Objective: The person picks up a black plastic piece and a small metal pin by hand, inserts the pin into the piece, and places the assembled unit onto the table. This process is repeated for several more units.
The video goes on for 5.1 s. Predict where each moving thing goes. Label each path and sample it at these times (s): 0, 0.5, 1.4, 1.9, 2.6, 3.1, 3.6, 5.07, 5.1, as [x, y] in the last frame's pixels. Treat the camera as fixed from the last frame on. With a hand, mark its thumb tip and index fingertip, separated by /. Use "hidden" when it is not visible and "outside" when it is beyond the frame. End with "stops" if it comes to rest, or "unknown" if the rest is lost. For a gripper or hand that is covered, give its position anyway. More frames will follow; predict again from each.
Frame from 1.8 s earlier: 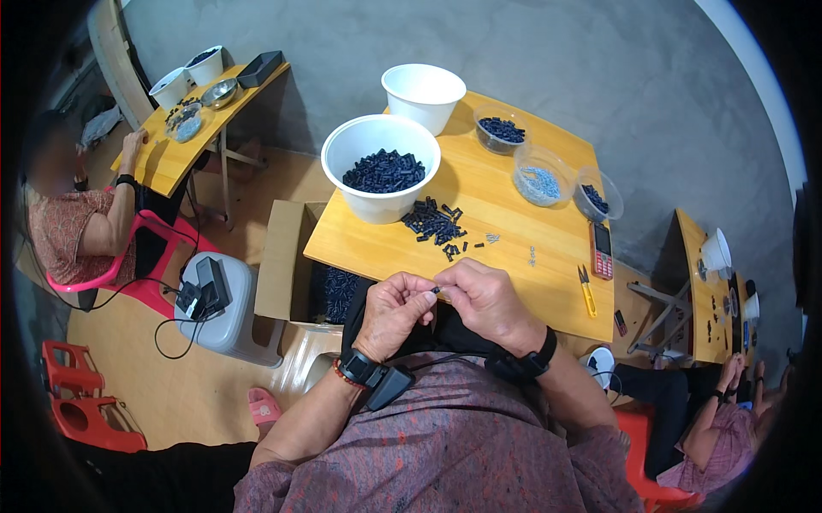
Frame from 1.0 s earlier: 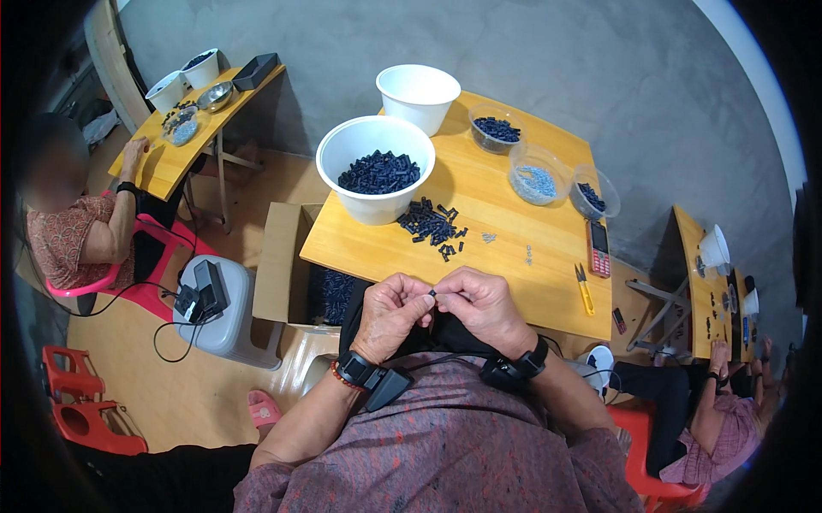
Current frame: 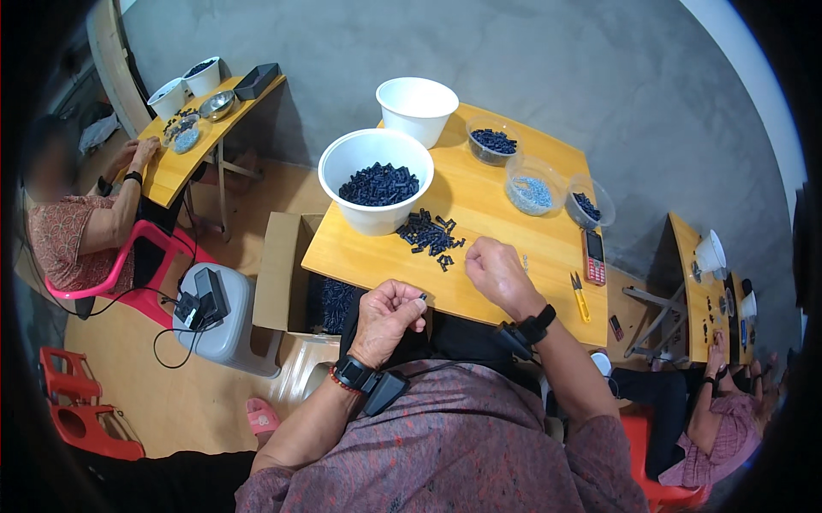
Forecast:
black plastic housing: [423, 296] [427, 297] [427, 299] [426, 298] [416, 297] [327, 260] hidden hidden hidden
left hand: [423, 302]/[418, 298] [424, 303]/[423, 296] [428, 303]/[426, 299] [422, 302]/[422, 299] [411, 298]/[413, 299] [331, 266]/[334, 272] [304, 273]/[309, 275] [426, 294]/[421, 279] [427, 296]/[422, 281]
right hand: [472, 260]/[474, 260] [440, 287]/[435, 281] [435, 293]/[430, 292] [432, 307]/[427, 284] [420, 310]/[418, 293] [448, 293]/[446, 282] [470, 240]/[465, 231] [448, 284]/[448, 279] [447, 286]/[446, 281]

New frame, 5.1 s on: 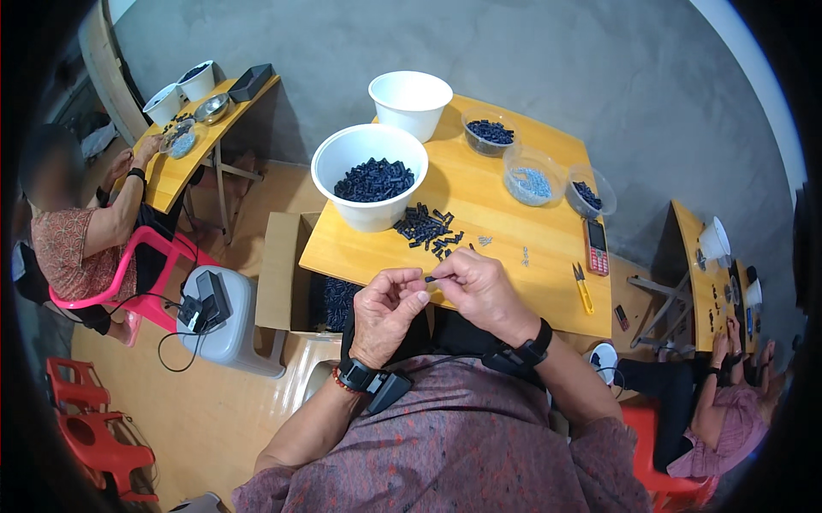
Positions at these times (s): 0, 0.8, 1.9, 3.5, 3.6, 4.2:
black plastic housing: [430, 278] [415, 291] stops
right hand: [442, 282]/[441, 277] [527, 264]/[525, 263] [427, 283]/[426, 284] [483, 249]/[482, 244] [482, 250]/[482, 244] [468, 270]/[467, 267]

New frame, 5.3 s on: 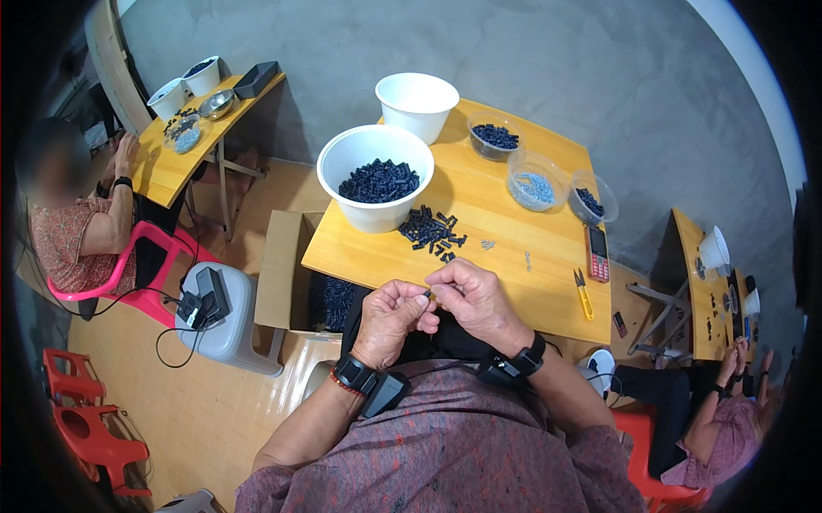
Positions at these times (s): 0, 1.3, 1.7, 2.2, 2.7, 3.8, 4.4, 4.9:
black plastic housing: [426, 295] [428, 302] [352, 287] [280, 270] hidden hidden hidden hidden
left hand: [423, 298]/[425, 294] [422, 302]/[426, 304] [419, 299]/[420, 302] [285, 268]/[291, 272] [298, 268]/[304, 273] [306, 270]/[311, 270] [303, 270]/[311, 275] [311, 264]/[301, 258]
right hand: [437, 288]/[434, 283] [431, 314]/[442, 306] [426, 315]/[434, 305] [505, 251]/[502, 241] [501, 254]/[503, 254] [473, 282]/[478, 280] [466, 238]/[462, 238] [464, 251]/[463, 247]

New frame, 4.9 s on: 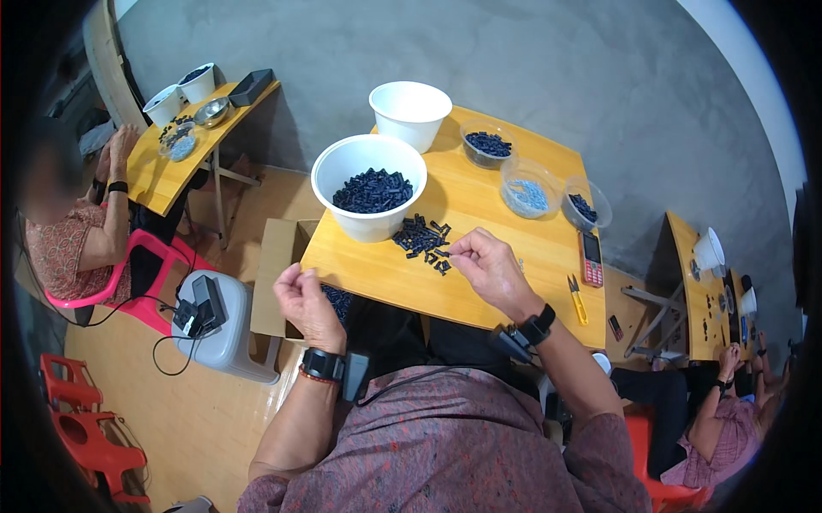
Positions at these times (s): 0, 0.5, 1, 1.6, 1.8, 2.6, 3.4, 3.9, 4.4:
black plastic housing: [444, 254] [433, 277] [421, 301] [425, 304] [426, 306] [424, 301] [420, 299] [413, 297] hidden
left hand: [307, 271]/[298, 266] [421, 308]/[414, 302] [413, 301]/[416, 297] [416, 305]/[418, 301] [418, 307]/[420, 302] [418, 305]/[417, 303] [415, 304]/[415, 299] [410, 300]/[410, 296] unknown
right hand: [459, 259]/[458, 255] [429, 312]/[428, 303] [439, 302]/[436, 291] [440, 306]/[437, 303] [438, 303]/[431, 302] [438, 297]/[432, 290] [494, 237]/[492, 233] [478, 244]/[474, 238] [472, 254]/[468, 250]

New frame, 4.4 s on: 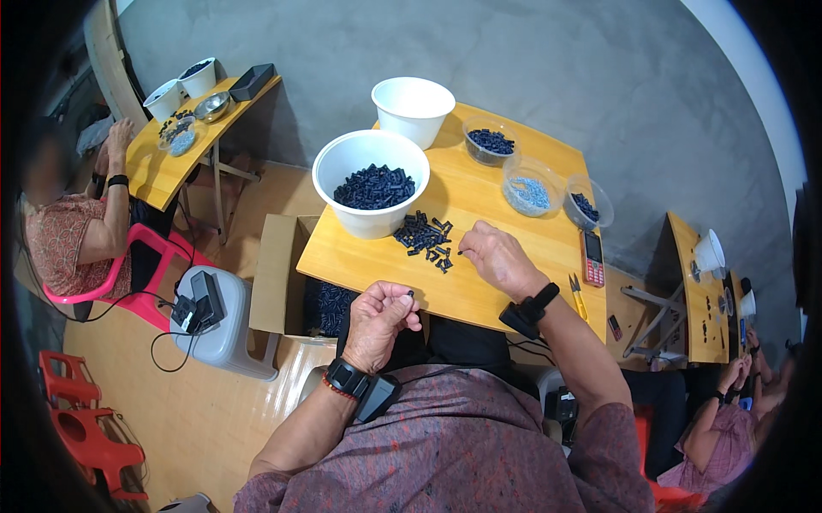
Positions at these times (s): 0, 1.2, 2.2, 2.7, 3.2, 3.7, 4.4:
small black plastic insert: [461, 251] [424, 296] [427, 301] hidden hidden hidden hidden
right hand: [472, 252]/[468, 248] [433, 296]/[430, 291] [424, 322]/[426, 294] [425, 322]/[422, 302] [466, 247]/[467, 237] [485, 228]/[489, 232] [476, 248]/[477, 248]

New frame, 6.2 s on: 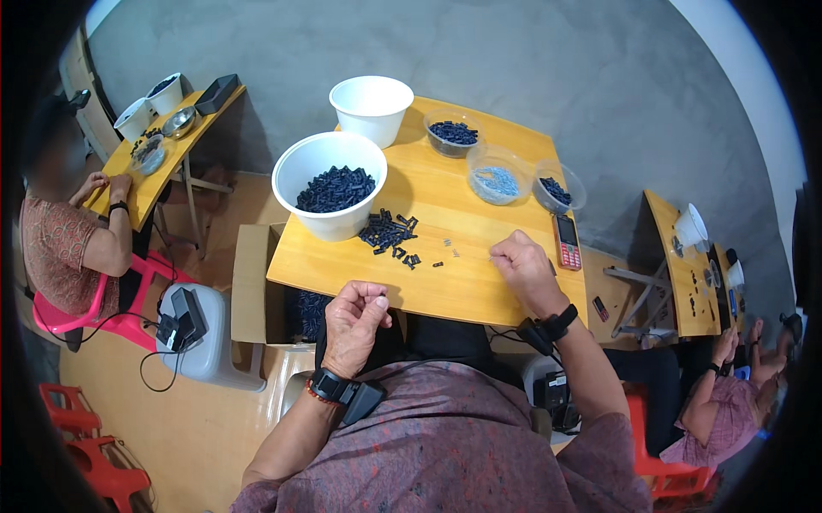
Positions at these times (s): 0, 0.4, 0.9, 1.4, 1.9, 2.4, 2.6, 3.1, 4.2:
black plastic housing: [383, 295] [388, 298] [397, 303] [400, 305] [397, 305] [397, 308] [396, 302] [394, 302] [399, 310]
small black plastic insert: [438, 264] [438, 264] [438, 264] [438, 264] [438, 264] [438, 264] [433, 264] [423, 264] [386, 312]
left hand: [386, 298]/[382, 294] [389, 303]/[387, 300] [397, 308]/[394, 303] [399, 310]/[397, 306] [397, 310]/[396, 307] [398, 311]/[396, 309] [395, 309]/[393, 307] [393, 307]/[391, 303] [398, 312]/[399, 309]
right hand: [503, 255]/[500, 253] [499, 241]/[498, 241] [424, 294]/[420, 290] [406, 297]/[404, 296] [405, 301]/[401, 300] [408, 309]/[405, 308] [433, 278]/[427, 270] [441, 267]/[439, 261] [418, 302]/[408, 301]

